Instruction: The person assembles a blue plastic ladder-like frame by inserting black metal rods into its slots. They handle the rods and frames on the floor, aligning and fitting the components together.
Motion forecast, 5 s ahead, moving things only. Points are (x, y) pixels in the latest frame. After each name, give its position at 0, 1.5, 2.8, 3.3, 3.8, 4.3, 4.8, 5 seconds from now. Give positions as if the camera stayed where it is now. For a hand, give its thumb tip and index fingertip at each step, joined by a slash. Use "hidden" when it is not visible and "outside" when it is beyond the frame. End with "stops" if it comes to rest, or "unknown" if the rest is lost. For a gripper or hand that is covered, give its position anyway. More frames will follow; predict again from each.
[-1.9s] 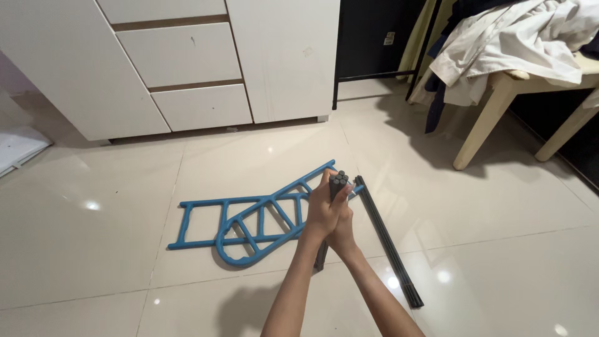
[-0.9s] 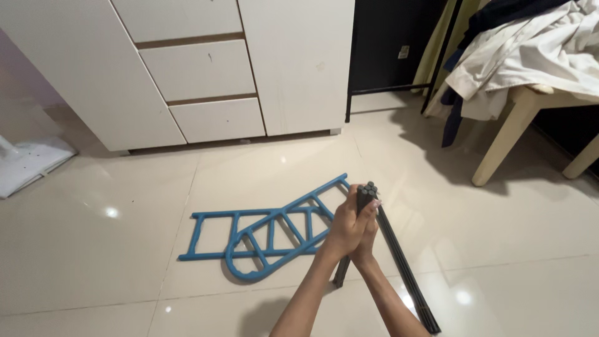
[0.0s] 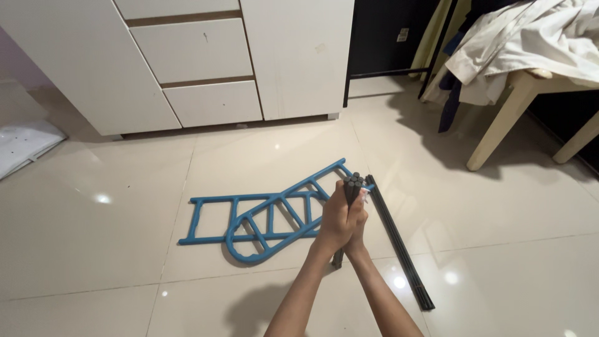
bundle of black metal rods: (343, 227) (350, 208) (348, 205) (348, 205) (348, 207) stops
left hand: (362, 194)/(357, 189) (350, 189)/(350, 179) (350, 165)/(362, 147) (352, 165)/(365, 156) (350, 172)/(361, 160) (350, 180)/(349, 170) (345, 174)/(344, 174) (343, 170)/(344, 168)
right hand: (334, 203)/(334, 195) (338, 182)/(353, 177) (343, 178)/(351, 167) (346, 182)/(355, 162) (346, 189)/(354, 168) (346, 191)/(351, 178) (339, 192)/(343, 184) (340, 196)/(344, 183)

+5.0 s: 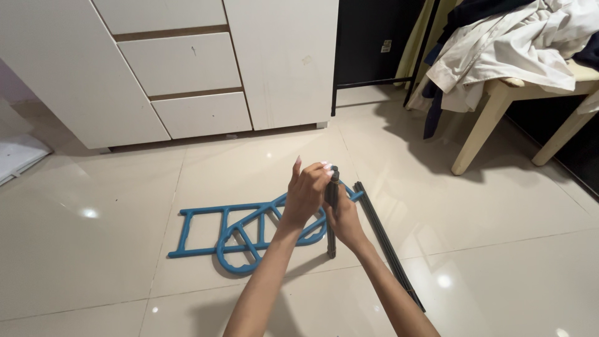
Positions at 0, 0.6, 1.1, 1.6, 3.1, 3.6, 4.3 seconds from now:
bundle of black metal rods: (332, 215) (333, 216) (328, 215) (329, 219) (338, 214) (370, 220) (314, 223)
thin orange rubber band: (335, 172) (336, 167) (330, 171) (323, 176) (397, 231) (430, 242) (419, 241)
left hand: (328, 176)/(329, 174) (332, 166)/(334, 164) (319, 167)/(327, 177) (330, 175)/(339, 185) (361, 184)/(337, 174) (387, 207)/(384, 199) (325, 209)/(329, 203)
right hand: (326, 202)/(331, 189) (328, 204)/(332, 191) (322, 220)/(326, 191) (331, 182)/(333, 170) (401, 236)/(401, 237) (432, 251)/(435, 254) (341, 239)/(321, 258)

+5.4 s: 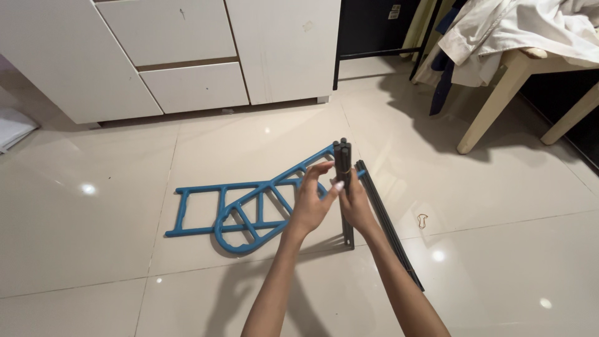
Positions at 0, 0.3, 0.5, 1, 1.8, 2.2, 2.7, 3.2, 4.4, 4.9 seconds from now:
bundle of black metal rods: (345, 197) (330, 206) (328, 207) (329, 207) (323, 211) (321, 212) (320, 214) (319, 215) (318, 209) (336, 203)
thin orange rubber band: (344, 172) (336, 180) (337, 179) (339, 178) (330, 180) (326, 169) (325, 157) hidden (350, 158) (405, 214)
left hand: (339, 184)/(332, 164) (343, 183)/(338, 172) (338, 181)/(325, 160) (332, 184)/(333, 175) (324, 178)/(325, 165) (325, 169)/(322, 159) (316, 156)/(324, 157) (311, 156)/(319, 163) (332, 179)/(329, 181) (349, 193)/(345, 194)
right hand: (336, 183)/(338, 168) (326, 190)/(326, 178) (329, 188)/(328, 172) (328, 187)/(329, 170) (321, 198)/(324, 173) (318, 200)/(317, 173) (311, 200)/(310, 187) (310, 214)/(315, 181) (354, 154)/(348, 154) (405, 215)/(404, 213)

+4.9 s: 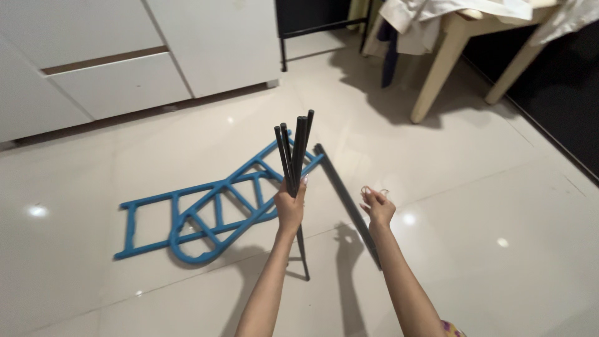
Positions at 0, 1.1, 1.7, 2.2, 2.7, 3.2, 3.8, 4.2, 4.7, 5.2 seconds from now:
bundle of black metal rods: (294, 192) (280, 198) (273, 202) (286, 200) (293, 205) (298, 202) (300, 201) (290, 194) (345, 193) (368, 198)
thin orange rubber band: (366, 191) (400, 196) stops
left hand: (305, 179)/(303, 181) (293, 187)/(287, 184) (288, 192)/(278, 173) (293, 191)/(294, 182) (295, 190)/(297, 181) (301, 196)/(302, 186) (309, 196)/(311, 196) (292, 169)/(295, 173) (347, 176)/(343, 177) (360, 203)/(356, 187)
right hand: (367, 191)/(366, 189) (293, 175)/(288, 159) (265, 180)/(263, 178) (285, 172)/(276, 156) (301, 164)/(284, 159) (308, 165)/(288, 175) (314, 178)/(300, 174) (297, 224)/(301, 207) (345, 209)/(349, 203) (368, 209)/(373, 199)

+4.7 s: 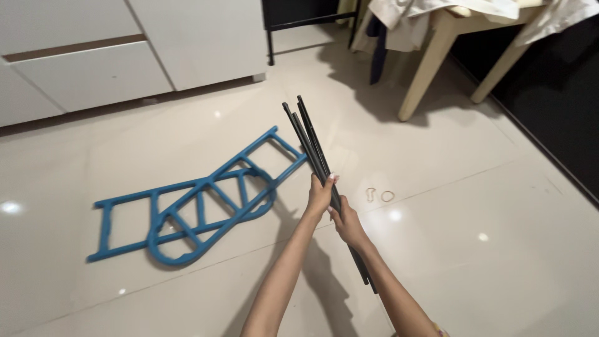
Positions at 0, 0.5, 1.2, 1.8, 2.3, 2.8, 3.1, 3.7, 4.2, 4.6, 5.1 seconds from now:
bundle of black metal rods: (329, 192) (353, 196) stops
bundle of black metal rods: (337, 203) (337, 203) (337, 203) (335, 203) (326, 190) (266, 171) (229, 199) (218, 230) (229, 212) (230, 208) (233, 208)
thin orange rubber band: hidden hidden hidden hidden (308, 121) (278, 115) (238, 152) hidden hidden hidden (251, 163)
left hand: (333, 174)/(328, 176) (346, 201)/(343, 184) (328, 206)/(326, 191) (332, 208)/(328, 197) (331, 190)/(328, 185) (282, 177)/(276, 175) (248, 176)/(248, 174) (252, 173)/(249, 156) (261, 166)/(257, 155) (255, 165)/(246, 143) (252, 173)/(233, 142)
right hand: (330, 208)/(334, 202) (354, 208)/(359, 197) (345, 209)/(349, 195) (335, 215)/(344, 212) (325, 211)/(336, 201) (267, 202)/(279, 185) (249, 199)/(254, 178) (245, 192)/(246, 170) (253, 178)/(249, 164) (251, 173)/(245, 159) (251, 173)/(248, 150)

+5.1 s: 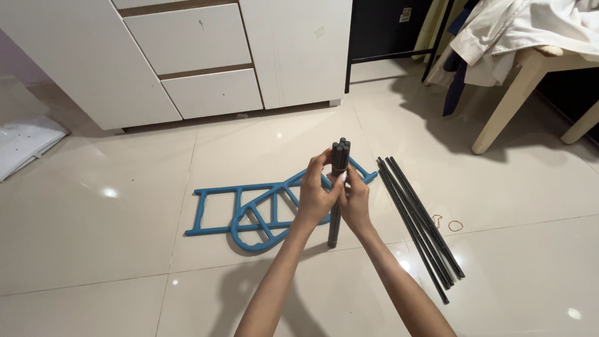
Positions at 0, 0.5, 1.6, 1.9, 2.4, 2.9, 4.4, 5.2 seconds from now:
bundle of black metal rods: (337, 195) (338, 193) (334, 198) (327, 197) (329, 201) (327, 204) (344, 192) (325, 197)
thin orange rubber band: (340, 168) (340, 165) (341, 145) (340, 155) (337, 172) (362, 156) (460, 224) (460, 224)
left hand: (341, 176)/(331, 149) (340, 170)/(320, 158) (339, 137)/(347, 142) (326, 142)/(332, 147) (336, 149)/(344, 152) (323, 157)/(336, 161) (359, 187)/(354, 190) (302, 177)/(259, 175)
right hand: (336, 178)/(337, 159) (337, 177)/(337, 162) (332, 185)/(333, 168) (331, 186)/(333, 168) (338, 144)/(330, 144) (372, 147)/(361, 153) (385, 197)/(382, 192) (353, 213)/(357, 211)

